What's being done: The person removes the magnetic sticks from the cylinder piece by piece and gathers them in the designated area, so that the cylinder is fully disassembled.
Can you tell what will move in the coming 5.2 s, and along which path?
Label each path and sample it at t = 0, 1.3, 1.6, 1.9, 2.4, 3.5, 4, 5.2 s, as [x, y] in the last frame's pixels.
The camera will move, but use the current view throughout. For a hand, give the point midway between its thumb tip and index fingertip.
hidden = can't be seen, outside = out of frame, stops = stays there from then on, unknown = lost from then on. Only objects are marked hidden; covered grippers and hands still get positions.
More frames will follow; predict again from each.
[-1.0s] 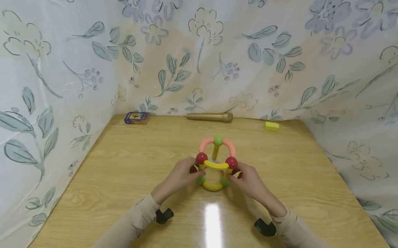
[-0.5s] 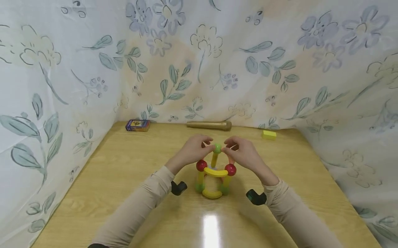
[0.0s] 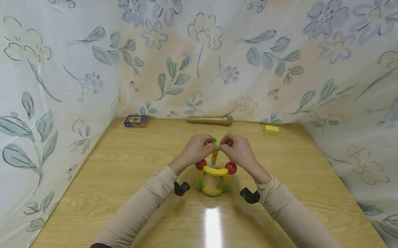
pink curved magnetic stick: hidden hidden hidden [257, 155] hidden [265, 165] stops
green magnetic ball: [216, 145] [216, 145] [216, 145] [216, 145] [216, 145] [229, 153] [228, 153] hidden
yellow straight magnetic stick: [214, 158] [214, 158] [214, 158] [214, 158] [214, 158] [225, 163] stops
yellow curved magnetic stick: [215, 172] [224, 171] [224, 171] [222, 171] [213, 171] [201, 162] stops
red magnetic ball: [201, 164] [201, 164] [201, 164] [201, 164] [201, 164] [201, 149] stops
red magnetic ball: [231, 168] [230, 168] [230, 167] [228, 168] [229, 168] [213, 173] stops
left hand: [219, 145] [231, 170] [230, 168] [229, 169] [192, 165] [198, 156] [200, 144] [205, 147]
right hand: [223, 145] [230, 167] [231, 166] [258, 155] unknown

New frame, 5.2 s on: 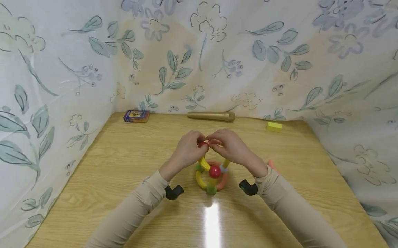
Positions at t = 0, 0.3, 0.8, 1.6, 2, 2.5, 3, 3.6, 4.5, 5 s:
magnetic stick structure with ring base: [211, 176] [211, 176] [211, 176] [211, 176] [211, 176] [211, 176] [210, 175] [210, 172] [212, 166] [212, 166]
pink curved magnetic stick: [213, 143] [213, 143] [218, 138] [224, 150] [225, 150] [222, 146] [222, 145] [224, 146] [226, 155] [227, 157]
green magnetic ball: hidden hidden [229, 155] [233, 160] [233, 159] [229, 153] [228, 151] [228, 152] [218, 158] [218, 158]
yellow straight magnetic stick: [226, 163] [226, 163] [226, 163] [226, 163] [225, 165] [224, 162] [224, 162] [225, 161] [216, 168] hidden
yellow curved magnetic stick: [204, 163] [204, 163] [204, 163] [204, 163] [204, 163] [204, 163] [204, 163] [198, 151] [201, 134] [201, 134]
red magnetic ball: [203, 145] [203, 145] [202, 146] [201, 145] [201, 145] [201, 146] [202, 146] [204, 141] [215, 135] [215, 135]
red magnetic ball: [215, 172] [215, 172] [215, 172] [215, 172] [215, 172] [215, 172] [215, 172] [206, 166] [193, 146] [193, 146]
left hand: [207, 145] [207, 146] [206, 145] [205, 143] [205, 144] [205, 144] [195, 162] [208, 180] [209, 161] [223, 159]
right hand: [210, 143] [209, 143] [214, 140] [230, 135] [231, 164] [227, 161] [226, 160] [224, 164] [234, 155] [225, 157]

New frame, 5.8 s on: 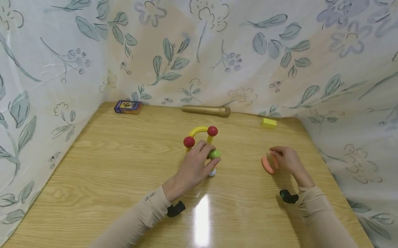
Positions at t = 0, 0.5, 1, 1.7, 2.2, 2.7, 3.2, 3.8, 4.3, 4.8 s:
pink curved magnetic stick: [274, 161] [274, 164] [269, 163] [252, 168] [256, 165] [260, 162] stops
green magnetic ball: [215, 154] [214, 154] [214, 155] [214, 154] [215, 154] [215, 154] [217, 155] [219, 149] [238, 131] [233, 130]
left hand: [219, 157] [219, 157] [219, 156] [218, 156] [220, 156] [205, 160] [195, 153] stops
right hand: [273, 151] [272, 154] [267, 157] [253, 169] [238, 158] [215, 156] [216, 155] [219, 148] [240, 130] [234, 137]

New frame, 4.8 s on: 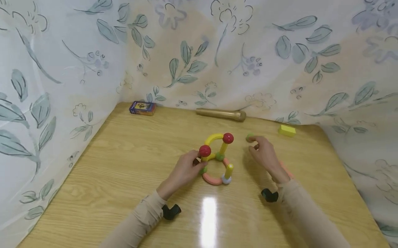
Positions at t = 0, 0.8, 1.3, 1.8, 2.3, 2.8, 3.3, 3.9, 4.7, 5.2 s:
magnetic stick structure with ring base: [216, 170] [218, 171] [217, 170] [218, 169] [219, 171] [226, 173] stops
yellow straight magnetic stick: [229, 172] [230, 168] [294, 157] [298, 161] [303, 166] stops
yellow curved magnetic stick: [213, 137] [214, 138] [213, 137] [214, 137] [212, 140] [216, 152] [217, 153] [218, 152] [213, 149] [212, 150]
red magnetic ball: [205, 151] [207, 152] [206, 151] [206, 151] [211, 158] [227, 167] [229, 168] [230, 169] [230, 169] [229, 172]
left hand: [208, 162] [209, 163] [209, 162] [208, 163] [214, 172] [214, 166] [212, 143] [220, 156] [214, 157] [215, 156]
right hand: [250, 144] [228, 175] [298, 161] [275, 162] [233, 178] [242, 166] [226, 170] [225, 169] [225, 169] [231, 149]

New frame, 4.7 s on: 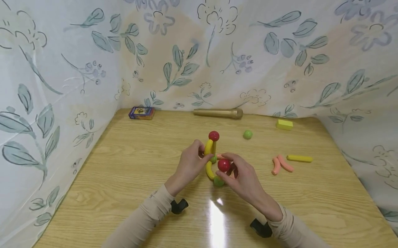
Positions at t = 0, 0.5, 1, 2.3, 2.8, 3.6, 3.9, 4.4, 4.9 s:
yellow curved magnetic stick: [208, 147] [208, 148] [208, 148] [163, 160] stops
red magnetic ball: [214, 136] [214, 136] [214, 136] [214, 136] [214, 136] [214, 143] [214, 143] [223, 135] [265, 135]
left hand: [210, 155] [211, 154] [209, 154] [167, 155] [213, 157] stops
right hand: [221, 166] [227, 146] [213, 152] [214, 151] [215, 154] [213, 143] [212, 144] [225, 133] [267, 134]

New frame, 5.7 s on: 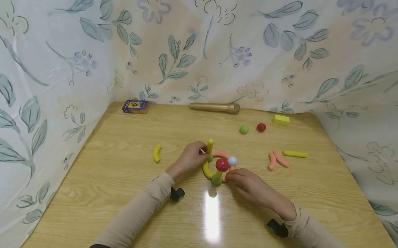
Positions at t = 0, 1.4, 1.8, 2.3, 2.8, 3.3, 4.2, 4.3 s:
red magnetic ball: [222, 165] [243, 154] [240, 152] [258, 135] [253, 135] stops
left hand: [211, 155] [198, 169] [198, 168] [198, 168] [198, 168] [205, 166] stops
right hand: [231, 182] [239, 156] [237, 155] [256, 138] [256, 136] [239, 164] [231, 170] [231, 170]

